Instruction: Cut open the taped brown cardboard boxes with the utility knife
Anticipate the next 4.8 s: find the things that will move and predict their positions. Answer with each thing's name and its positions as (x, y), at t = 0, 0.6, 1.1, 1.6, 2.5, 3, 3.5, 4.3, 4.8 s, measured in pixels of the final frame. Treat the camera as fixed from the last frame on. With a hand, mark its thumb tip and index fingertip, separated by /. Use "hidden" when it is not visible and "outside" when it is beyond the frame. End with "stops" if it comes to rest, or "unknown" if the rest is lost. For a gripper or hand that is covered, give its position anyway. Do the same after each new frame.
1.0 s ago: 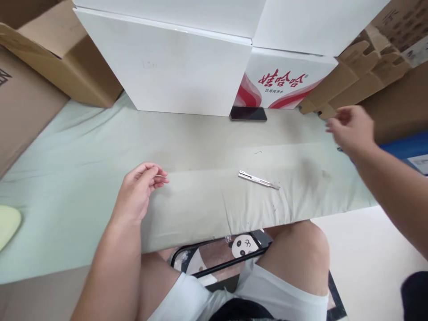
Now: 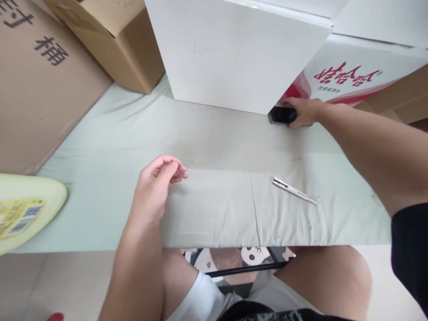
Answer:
small taped brown cardboard box: (114, 40) (114, 40) (114, 40) (114, 40) (140, 120) (213, 200) (221, 190) (240, 183) (242, 168)
left hand: (179, 162)/(177, 167) (171, 170)/(165, 167) (143, 170)/(133, 172) (134, 170)/(124, 171) (61, 173)/(52, 174) (180, 164)/(150, 140) (182, 174)/(147, 156) (165, 163)/(183, 170) (192, 160)/(189, 144)
right hand: (287, 123)/(284, 100) (265, 165)/(250, 156) (146, 88)/(117, 69) (124, 67)/(104, 28) (207, 164)/(190, 168) (292, 295)/(279, 289) (289, 236)/(282, 215) (319, 213)/(338, 179) (290, 197)/(307, 162)

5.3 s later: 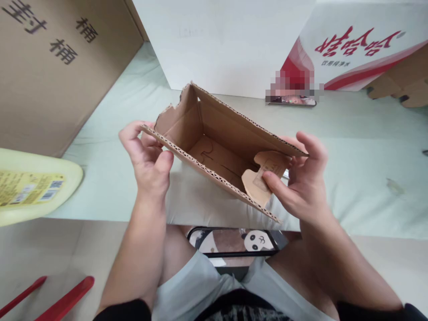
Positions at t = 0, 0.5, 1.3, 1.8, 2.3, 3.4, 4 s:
small taped brown cardboard box: (221, 150) (220, 165) (221, 169) (218, 175) (216, 182) (227, 127) (238, 142)
left hand: (172, 158)/(150, 129) (152, 156)/(162, 129) (138, 152)/(162, 128) (144, 140)/(165, 148) (179, 145)/(160, 125) (169, 134)/(196, 158) (203, 166)/(206, 140)
right hand: (262, 174)/(294, 135) (270, 173)/(265, 164) (272, 174)/(264, 164) (269, 179)/(260, 164) (249, 216)/(237, 191) (269, 209)/(277, 149) (260, 186)/(250, 168)

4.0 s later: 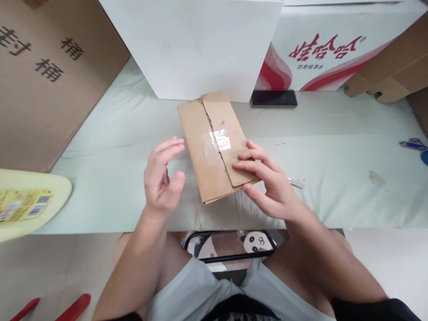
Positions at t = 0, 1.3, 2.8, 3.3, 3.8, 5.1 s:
small taped brown cardboard box: (217, 147) (229, 155) (213, 134) (211, 132) (210, 133) (203, 179)
silver-white utility knife: (294, 183) hidden (343, 150) (248, 162) (244, 165) (244, 165)
left hand: (184, 172)/(185, 147) (242, 213)/(244, 176) (202, 184)/(188, 146) (191, 175)/(173, 146) unknown

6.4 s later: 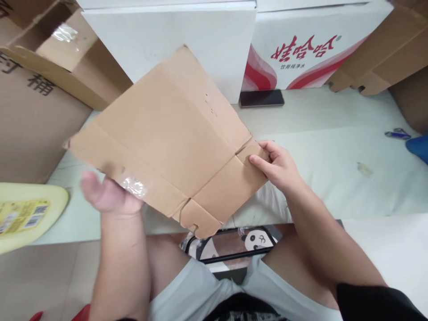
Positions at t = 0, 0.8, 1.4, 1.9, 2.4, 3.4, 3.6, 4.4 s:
small taped brown cardboard box: (171, 147) outside outside outside (382, 46) stops
small taped brown cardboard box: (74, 58) (74, 58) (74, 58) (74, 58) (74, 58) (82, 72) (83, 75) (179, 215)
left hand: (106, 157)/(129, 142) (180, 166)/(184, 162) (175, 165)/(180, 163) (172, 162)/(178, 162) (174, 160)/(179, 161) (67, 169)/(86, 168) (48, 170)/(62, 172) (124, 165)/(127, 152)
right hand: (248, 156)/(251, 152) outside unknown

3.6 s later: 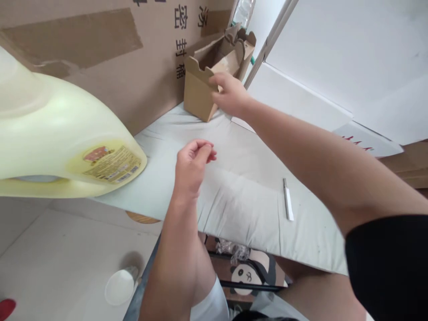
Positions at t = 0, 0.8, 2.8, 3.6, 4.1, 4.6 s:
small taped brown cardboard box: (213, 78) (298, 224) (302, 179) (300, 182) (312, 186) (312, 190)
silver-white utility knife: (288, 200) (288, 200) hidden hidden (321, 193) (391, 222)
left hand: (212, 144)/(211, 148) (287, 171)/(286, 162) (281, 180)/(266, 198) (301, 204)/(314, 190) (313, 223)/(327, 196) (316, 237)/(333, 208)
right hand: (215, 95)/(208, 89) (364, 298)/(342, 267) (358, 226)/(349, 203) (300, 199)/(294, 192) (324, 199)/(311, 186) (384, 220)/(364, 209)

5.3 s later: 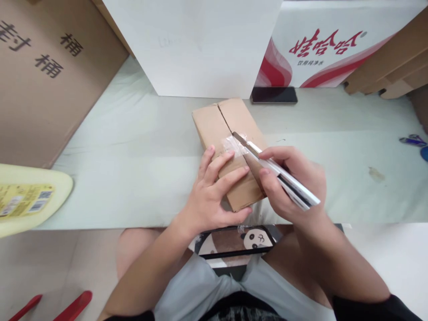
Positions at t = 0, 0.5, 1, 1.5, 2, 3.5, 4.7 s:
silver-white utility knife: (276, 171) (273, 166) (272, 163) (281, 163) (281, 165) (296, 156) (333, 168)
right hand: (262, 167)/(257, 163) (254, 166)/(252, 158) (254, 162)/(247, 152) (267, 160)/(261, 153) (267, 163)/(260, 158) (275, 160)/(273, 146) (295, 173)/(291, 154)

